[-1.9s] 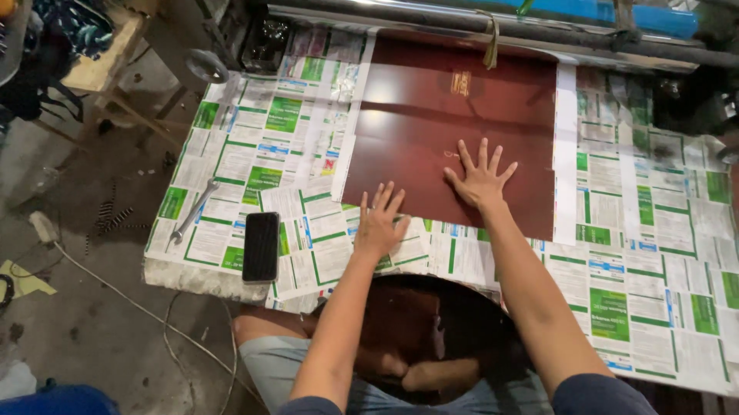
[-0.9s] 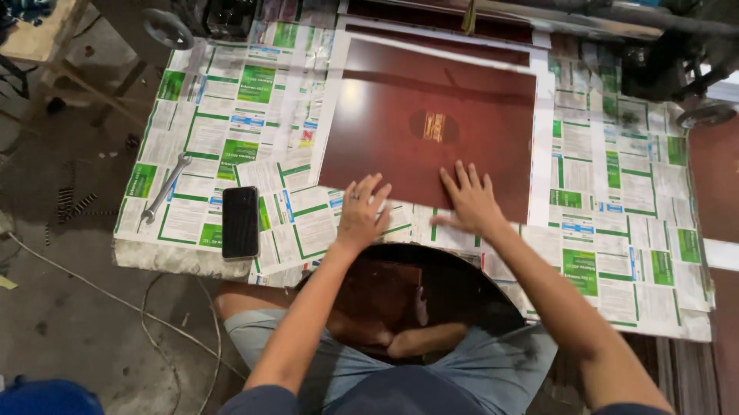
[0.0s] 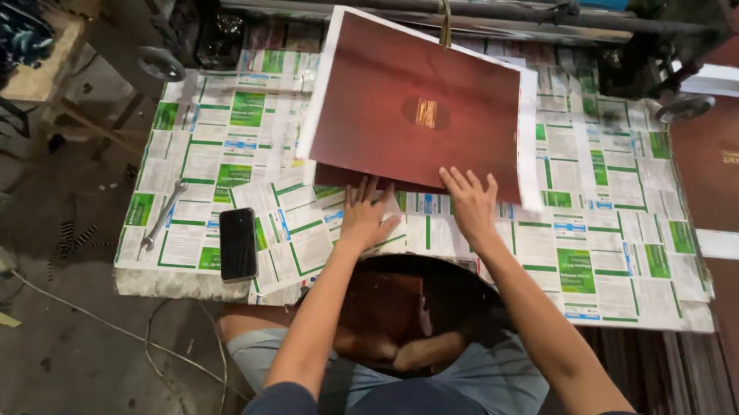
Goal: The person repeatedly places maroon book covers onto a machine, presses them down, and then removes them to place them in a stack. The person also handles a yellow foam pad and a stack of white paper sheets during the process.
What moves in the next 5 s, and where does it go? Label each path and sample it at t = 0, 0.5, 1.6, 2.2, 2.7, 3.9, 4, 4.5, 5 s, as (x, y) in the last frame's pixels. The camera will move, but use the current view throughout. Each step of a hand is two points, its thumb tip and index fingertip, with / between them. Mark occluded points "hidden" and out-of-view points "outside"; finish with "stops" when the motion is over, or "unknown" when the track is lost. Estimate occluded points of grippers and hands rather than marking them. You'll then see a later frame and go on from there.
maroon cover sheet with gold logo: (425, 113) (422, 94) (419, 59) hidden hidden hidden hidden hidden hidden
maroon cover sheet with gold logo: (369, 180) hidden (413, 162) (411, 190) (425, 139) (419, 45) (419, 45) (419, 45) hidden
maroon cover sheet with gold logo: hidden hidden hidden hidden (413, 228) (408, 170) (411, 166) (422, 114) (421, 119)
left hand: (398, 216)/(392, 184) (398, 217)/(390, 184) (388, 263)/(383, 229) (385, 275)/(387, 257) (399, 259)/(399, 226) (394, 246)/(394, 223) (394, 236)/(395, 216) (400, 252)/(399, 220) (399, 252)/(400, 234)
right hand: (461, 191)/(443, 168) (421, 184)/(436, 154) (416, 263)/(424, 221) (431, 260)/(419, 238) (453, 203)/(442, 197) (417, 201)/(423, 167) (426, 247)/(425, 200) (475, 170)/(463, 157) (419, 214)/(430, 182)

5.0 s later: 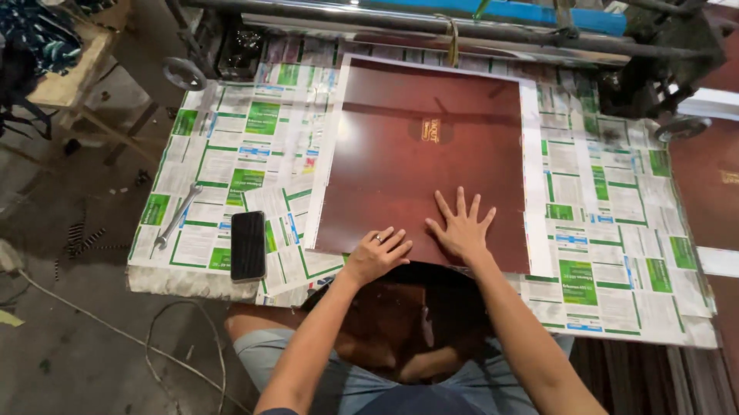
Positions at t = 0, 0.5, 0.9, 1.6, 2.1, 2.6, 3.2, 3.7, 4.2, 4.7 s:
maroon cover sheet with gold logo: (431, 130) (429, 110) (430, 109) (434, 71) (434, 71) hidden hidden hidden hidden hidden
maroon cover sheet with gold logo: (418, 228) (418, 228) (418, 228) (427, 174) (435, 149) (426, 130) (428, 98) (428, 84) (433, 64) (433, 64)
maroon cover sheet with gold logo: hidden hidden hidden hidden (418, 232) (418, 232) (418, 232) (418, 232) (422, 188) (436, 146)
right hand: (427, 223)/(437, 192) (424, 200)/(436, 170) (425, 200)/(437, 170) (420, 213)/(427, 179) (461, 211)/(447, 192) (422, 228)/(433, 197) (419, 194)/(433, 165) (418, 180)/(433, 149) (424, 267)/(427, 218) (452, 218)/(443, 201)

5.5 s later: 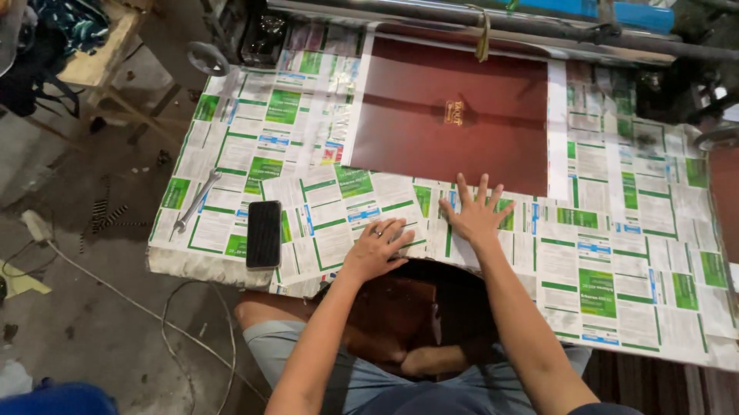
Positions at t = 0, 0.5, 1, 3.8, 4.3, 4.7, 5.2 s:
maroon cover sheet with gold logo: (454, 113) (454, 93) (454, 93) hidden hidden hidden hidden
left hand: (402, 259)/(411, 231) (402, 266)/(411, 238) (402, 269)/(410, 242) outside outside outside/(443, 408) outside/(546, 411)
right hand: (440, 203)/(461, 174) (437, 175)/(459, 148) (422, 307)/(433, 274) (598, 282)/(612, 248) (601, 280)/(618, 248) (596, 285)/(612, 252) (606, 327)/(619, 295)

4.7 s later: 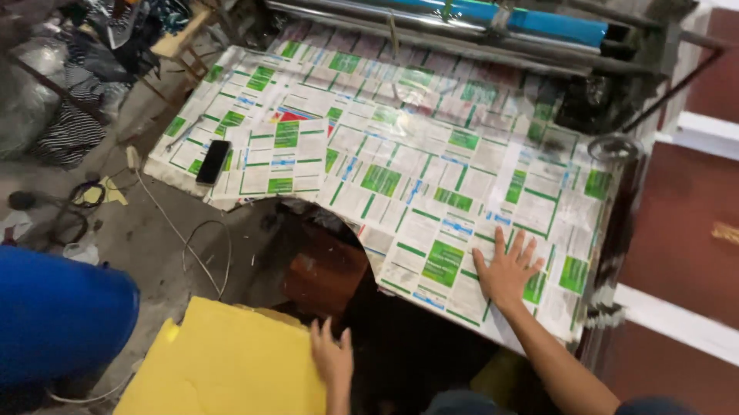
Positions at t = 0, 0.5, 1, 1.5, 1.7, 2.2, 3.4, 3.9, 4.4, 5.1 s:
bundle of maroon cover sheets: hidden outside outside outside outside outside outside outside (454, 301) (364, 142)
left hand: (342, 331)/(325, 320) (396, 362)/(385, 334) outside/(484, 401) outside outside outside outside outside (417, 394)/(400, 363) (373, 214)/(365, 213)
right hand: (475, 254)/(500, 231) (479, 297)/(501, 273) outside outside outside outside outside unknown

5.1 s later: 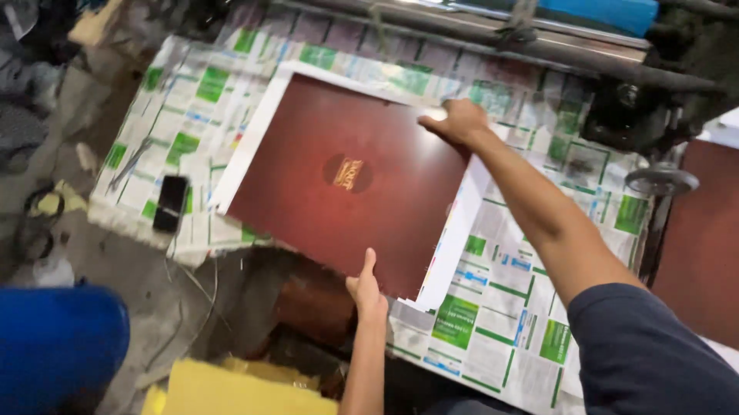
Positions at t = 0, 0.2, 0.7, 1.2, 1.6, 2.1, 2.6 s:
bundle of maroon cover sheets: (348, 174) (363, 159) (434, 212) (552, 367) stops
left hand: (370, 249)/(361, 243) (366, 235)/(358, 233) (387, 242)/(374, 275) outside outside outside outside
right hand: (421, 122)/(446, 112) (424, 127)/(440, 105) outside outside outside outside outside

